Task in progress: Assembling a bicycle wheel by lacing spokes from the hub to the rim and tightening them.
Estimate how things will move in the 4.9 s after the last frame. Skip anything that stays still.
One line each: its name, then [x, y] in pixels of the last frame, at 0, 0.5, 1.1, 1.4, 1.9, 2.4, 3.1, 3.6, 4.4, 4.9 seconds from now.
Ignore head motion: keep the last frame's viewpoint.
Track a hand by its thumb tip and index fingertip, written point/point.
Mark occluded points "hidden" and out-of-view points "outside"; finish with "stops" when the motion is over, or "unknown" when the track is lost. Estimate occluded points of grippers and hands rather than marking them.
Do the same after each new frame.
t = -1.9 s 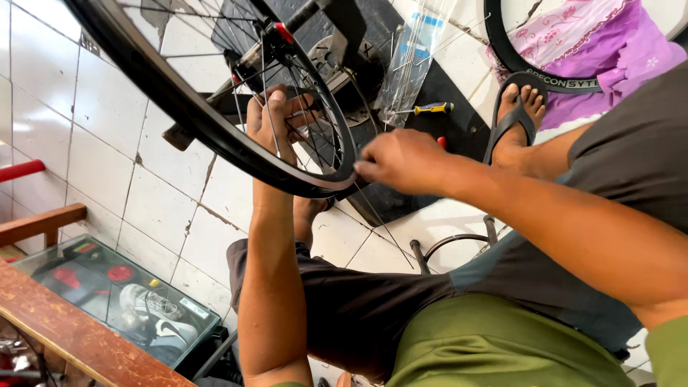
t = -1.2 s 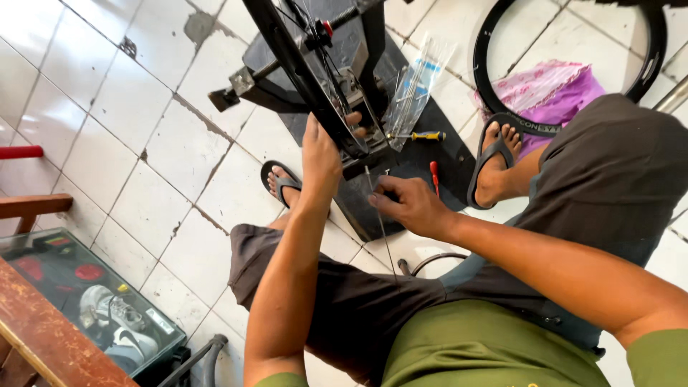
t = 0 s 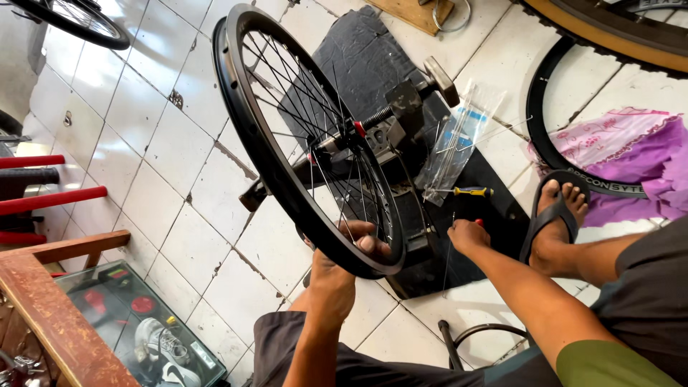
black bicycle wheel with red hub: [326, 145] [327, 149] [306, 169] [308, 164] [322, 157] [326, 147] [324, 148] [322, 146] [327, 149] [325, 150]
left hand: [368, 237]/[368, 225] [361, 235]/[370, 225] [320, 239]/[327, 214] [318, 231]/[323, 214] [307, 221]/[312, 208] [306, 230]/[310, 205] [310, 257]/[326, 218] [295, 228]/[301, 222] [311, 226]/[321, 223] [318, 221]/[325, 218]
right hand: [448, 228]/[450, 229] [452, 202]/[456, 211] [338, 210]/[320, 202] [331, 211]/[333, 209] [342, 203]/[347, 199] [363, 237]/[358, 221] [341, 234]/[339, 220] [363, 185]/[364, 190] [335, 216]/[328, 207] [323, 215]/[324, 210]

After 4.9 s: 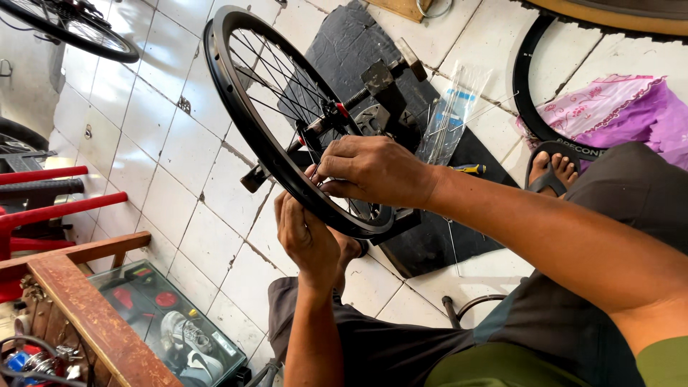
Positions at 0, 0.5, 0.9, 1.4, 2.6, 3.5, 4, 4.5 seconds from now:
thin black spoke: hidden hidden hidden hidden hidden [331, 140] [336, 115] [395, 73]
left hand: [312, 189]/[318, 186] [330, 215]/[309, 187] [323, 212]/[290, 184] [314, 207]/[278, 181] [265, 174]/[275, 170] [291, 138]/[304, 139] [341, 172]/[355, 177] [335, 171]/[352, 175]
right hand: [317, 184]/[317, 180] [316, 181]/[324, 177] [319, 176]/[337, 177] [332, 183]/[344, 182] [347, 180]/[357, 195] [356, 113]/[357, 110] [368, 94]/[369, 94] [441, 49]/[444, 54]

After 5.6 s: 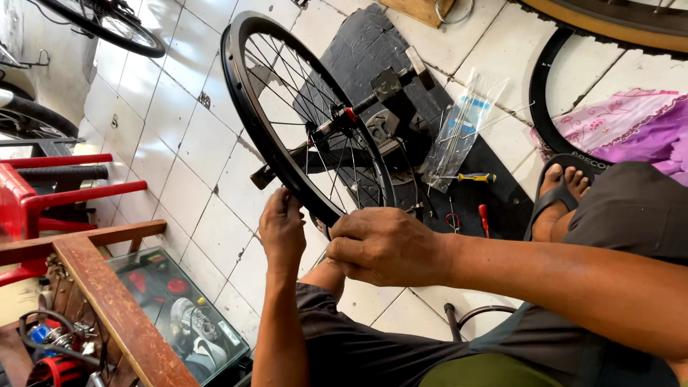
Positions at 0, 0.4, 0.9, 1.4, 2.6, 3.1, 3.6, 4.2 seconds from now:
left hand: [293, 198]/[295, 194] [304, 191]/[314, 183] [306, 185]/[316, 175] [280, 200]/[285, 196] [310, 191]/[310, 173] [304, 180]/[309, 172] [316, 158]/[311, 153] [325, 156]/[322, 155]
right hand: [331, 255]/[333, 257] [329, 256]/[329, 256] [332, 256]/[328, 255] [336, 258]/[328, 255] [341, 259]/[337, 258] [342, 261]/[338, 259] [338, 261]/[344, 256] [361, 118]/[365, 115]

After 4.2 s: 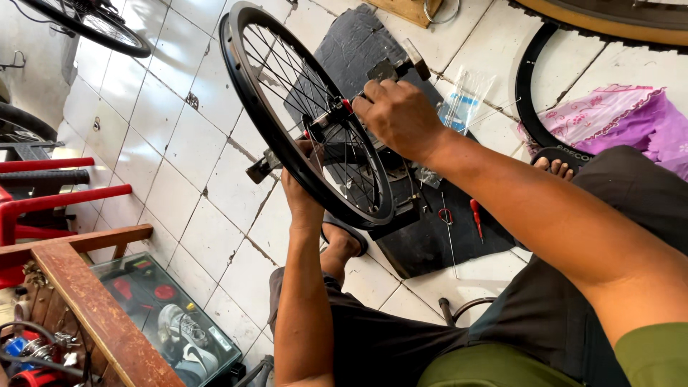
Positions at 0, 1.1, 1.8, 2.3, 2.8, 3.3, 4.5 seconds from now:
black bicycle wheel with red hub: [320, 120] [314, 123] [307, 124] [303, 125] [300, 124] [306, 130] [312, 128]
thin black spoke: [335, 131] [413, 116] [394, 139] [322, 76] [321, 68] [310, 96] [302, 142]
left hand: [322, 148]/[319, 147] [302, 197]/[309, 174] [301, 198]/[288, 170] [317, 194]/[303, 169] [321, 194]/[303, 165] [319, 190]/[303, 163] [330, 200]/[312, 173]
right hand: [358, 109]/[361, 106] [439, 120]/[432, 108] [433, 153]/[420, 148] [324, 54]/[337, 69] [322, 36]/outside [313, 86]/[317, 81] [322, 147]/[301, 143]

